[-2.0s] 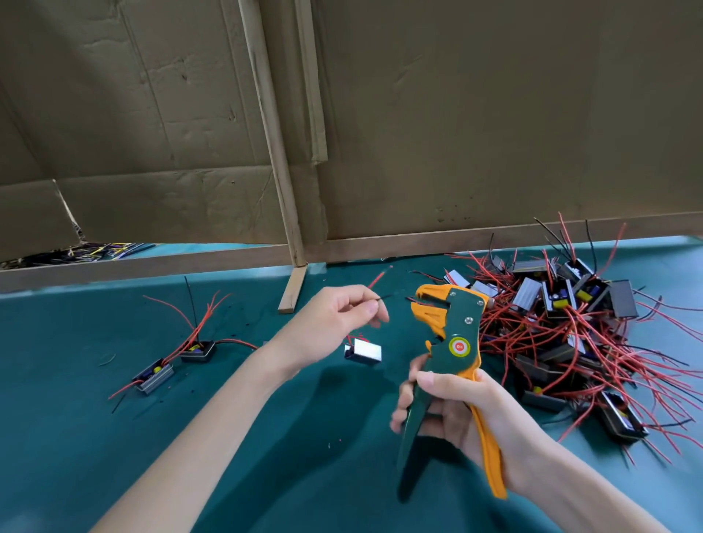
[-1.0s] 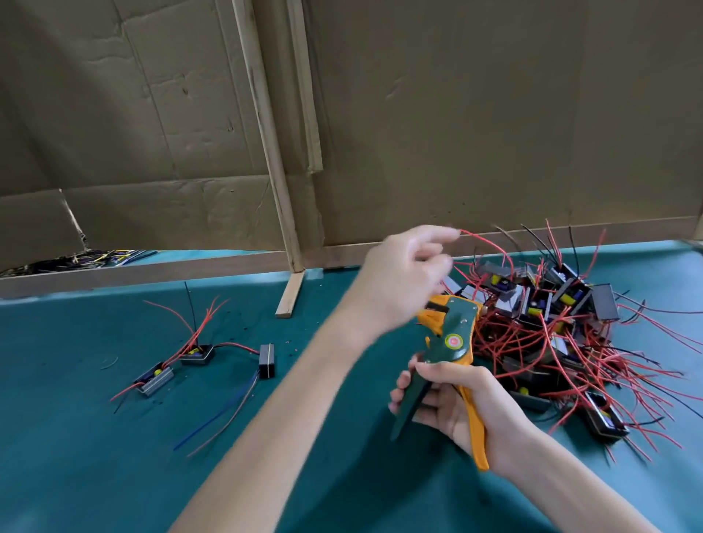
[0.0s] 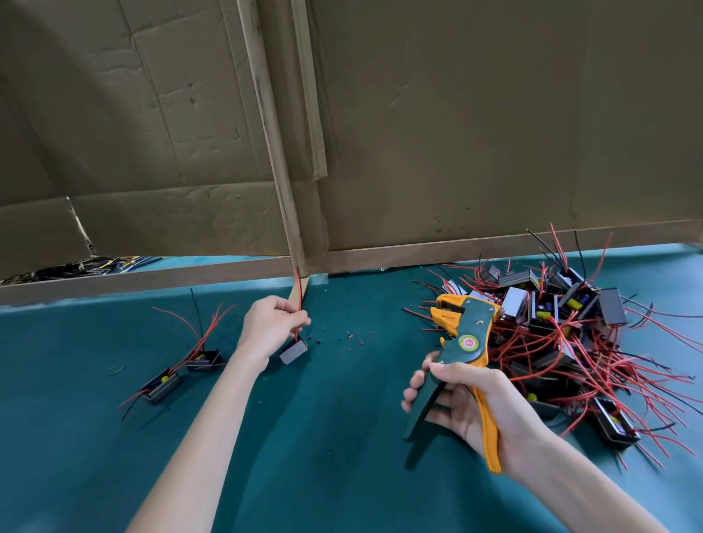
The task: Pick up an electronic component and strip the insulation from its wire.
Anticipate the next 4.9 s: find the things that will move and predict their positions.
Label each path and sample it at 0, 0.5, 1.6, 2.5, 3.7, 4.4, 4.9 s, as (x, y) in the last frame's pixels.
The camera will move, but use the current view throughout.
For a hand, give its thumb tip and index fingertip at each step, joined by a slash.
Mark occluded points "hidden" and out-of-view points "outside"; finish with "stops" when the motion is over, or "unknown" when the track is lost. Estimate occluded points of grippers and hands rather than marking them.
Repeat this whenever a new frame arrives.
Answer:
green and orange wire stripper: (468, 345) (463, 345) (461, 352) (458, 362) (461, 357) (464, 362) (465, 351)
small black component with red and blue wires: (293, 352) (321, 321) (336, 336) (330, 344) (334, 342) (336, 341) (344, 367)
left hand: (302, 314)/(297, 312) (322, 293)/(332, 284) (396, 294)/(390, 298) (392, 313)/(391, 317) (398, 299)/(401, 310) (393, 306)/(397, 319) (392, 306)/(403, 314)
right hand: (421, 377)/(419, 372) (421, 380)/(413, 374) (419, 396)/(408, 383) (412, 398)/(417, 401) (413, 398)/(410, 388) (412, 397)/(422, 405) (413, 383)/(415, 383)

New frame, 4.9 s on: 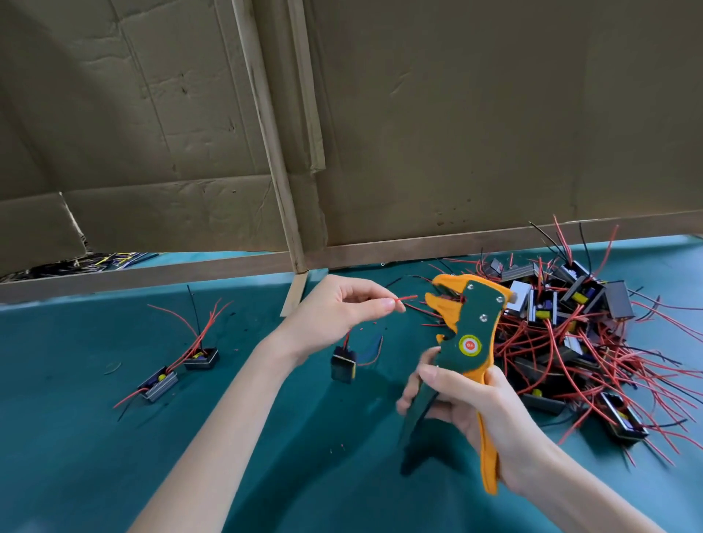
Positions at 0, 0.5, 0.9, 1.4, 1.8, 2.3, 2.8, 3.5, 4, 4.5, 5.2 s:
green and orange wire stripper: (469, 347) (506, 329) (503, 330) (505, 329) (500, 331) (495, 331) (480, 340) (466, 355) (459, 365) (467, 357) (486, 333)
small black component with red and blue wires: (344, 365) (420, 341) stops
small black component with red wires: (201, 357) (201, 357) (211, 355) (339, 365) (339, 365) (364, 302) hidden hidden hidden hidden (365, 390)
small black component with red wires: (158, 384) (158, 384) (158, 384) (273, 362) (276, 364) stops
left hand: (393, 301)/(404, 310) (381, 317)/(384, 286) (211, 343)/(193, 345) (321, 335)/(333, 317) (345, 289)/(324, 282) (340, 271)/(340, 279) (382, 272)/(390, 272) (400, 301)/(406, 302) (390, 318)/(396, 317) (391, 310)/(400, 315) (359, 341)/(343, 357)
right hand: (416, 381)/(418, 380) (454, 351)/(446, 345) (450, 354)/(442, 345) (453, 351)/(444, 344) (450, 353)/(443, 346) (447, 357)/(437, 349) (431, 374)/(421, 362) (422, 398)/(414, 387) (413, 401)/(414, 399) (418, 389)/(444, 414) (442, 357)/(431, 352)

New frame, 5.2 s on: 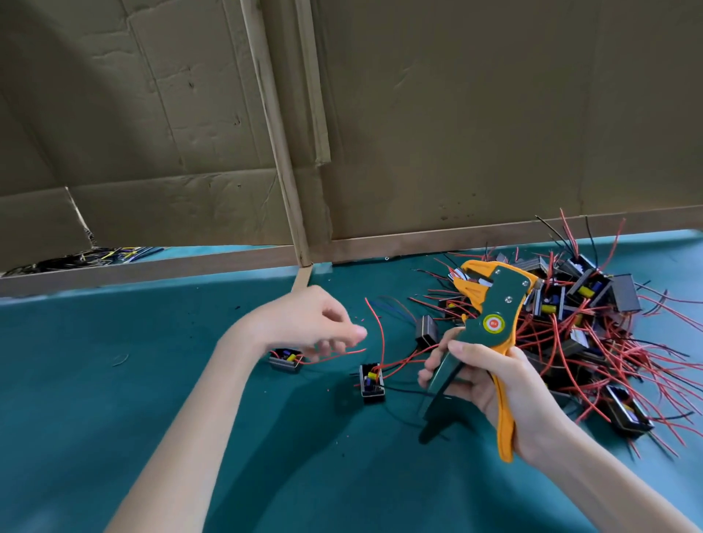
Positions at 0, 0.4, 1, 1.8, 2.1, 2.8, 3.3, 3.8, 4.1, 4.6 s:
green and orange wire stripper: (492, 325) (490, 324) (471, 344) (477, 350) (490, 339) (499, 327) (496, 328) (491, 331) (484, 336) (477, 349)
small black component with red wires: (371, 382) (391, 340) (379, 337) (358, 331) (370, 337) (388, 317) stops
small black component with red wires: (286, 359) (286, 359) (286, 359) (286, 359) (286, 359) (286, 359) (287, 351) (304, 313) (340, 291) (381, 313)
left hand: (365, 334)/(349, 350) (395, 303)/(413, 307) (404, 284)/(409, 283) (410, 292)/(414, 295) (402, 292)/(409, 291) (319, 282)/(339, 279) (279, 327)/(278, 340) (306, 278)/(310, 284) (339, 250)/(350, 253) (402, 280)/(410, 283)
right hand: (448, 349)/(437, 345) (442, 356)/(435, 350) (427, 382)/(422, 377) (427, 382)/(434, 392) (431, 367)/(458, 388) (447, 350)/(444, 347) (445, 351)/(442, 349) (441, 357)/(438, 355) (437, 362)/(431, 358) (427, 392)/(424, 376)

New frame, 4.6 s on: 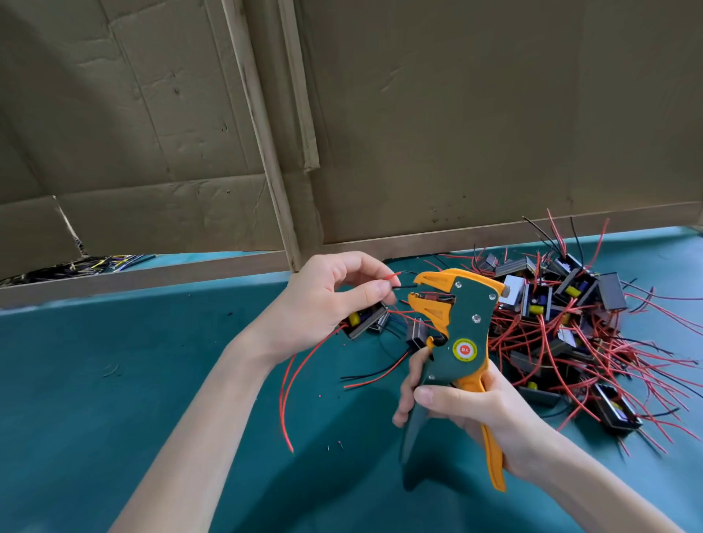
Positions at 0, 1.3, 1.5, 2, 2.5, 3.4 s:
green and orange wire stripper: (464, 352) (466, 349) (467, 344) (457, 353) (451, 359) (454, 341)
small black component with red wires: (362, 319) (364, 331) (355, 323) (353, 326) (349, 332) (326, 327)
left hand: (389, 284)/(397, 286) (394, 307)/(395, 308) (388, 300)/(392, 299) (397, 303)/(400, 303) (392, 316)/(396, 311) (356, 305)/(355, 305)
right hand: (415, 396)/(412, 379) (412, 386)/(427, 401) (416, 382)/(413, 376) (412, 393)/(407, 389) (406, 400)/(407, 399) (412, 381)/(405, 375)

